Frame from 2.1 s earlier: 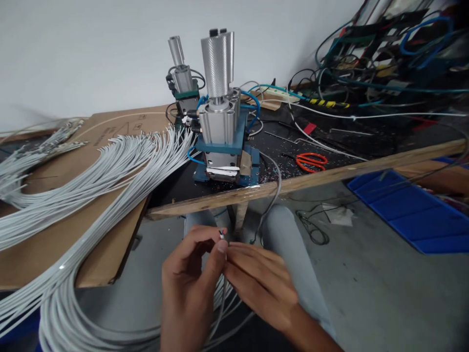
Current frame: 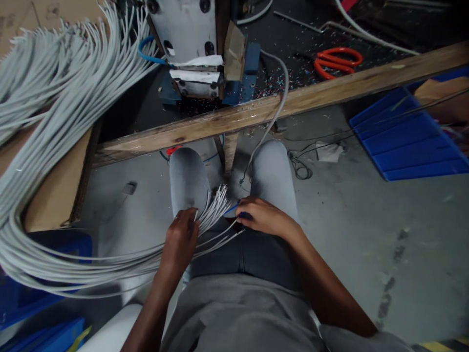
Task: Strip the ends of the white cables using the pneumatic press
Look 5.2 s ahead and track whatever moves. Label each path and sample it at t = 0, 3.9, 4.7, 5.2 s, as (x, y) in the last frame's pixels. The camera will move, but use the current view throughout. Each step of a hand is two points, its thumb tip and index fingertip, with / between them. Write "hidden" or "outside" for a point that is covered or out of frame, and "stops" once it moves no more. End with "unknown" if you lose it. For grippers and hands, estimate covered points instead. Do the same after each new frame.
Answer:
bundle of white cables: (33, 171) hidden outside hidden
right hand: (238, 218)/(235, 218) (203, 238)/(180, 229) (67, 223)/(90, 216) (98, 254)/(114, 250)

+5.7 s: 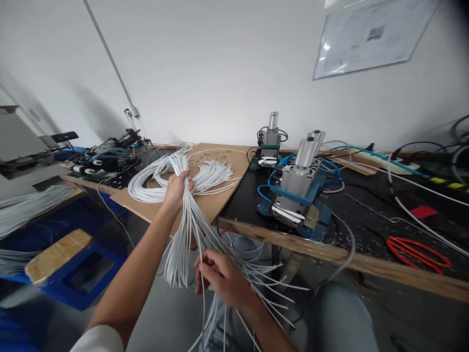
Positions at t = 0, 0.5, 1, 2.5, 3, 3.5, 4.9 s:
bundle of white cables: (187, 196) (188, 195) (188, 198) hidden hidden hidden (210, 184)
small blue hand tool: hidden hidden hidden outside (250, 316) outside hidden
right hand: (199, 263)/(195, 271) (199, 240)/(202, 262) (200, 246)/(203, 266) outside (250, 324)/(250, 331) (288, 351)/(278, 340) (203, 269)/(222, 253)

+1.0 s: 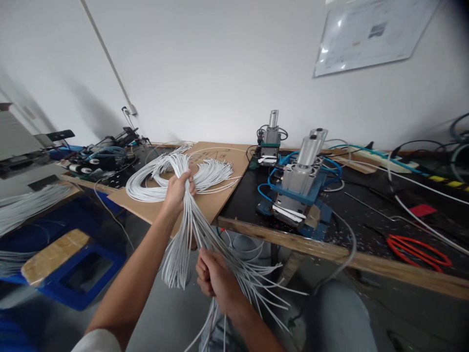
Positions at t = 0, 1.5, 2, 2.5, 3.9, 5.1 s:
bundle of white cables: (188, 198) hidden hidden hidden (210, 183) (209, 193)
small blue hand tool: hidden outside (250, 316) outside hidden hidden
right hand: (200, 247)/(203, 267) outside (250, 324)/(250, 331) (288, 351)/(278, 339) (203, 269)/(222, 252) (218, 251)/(228, 276)

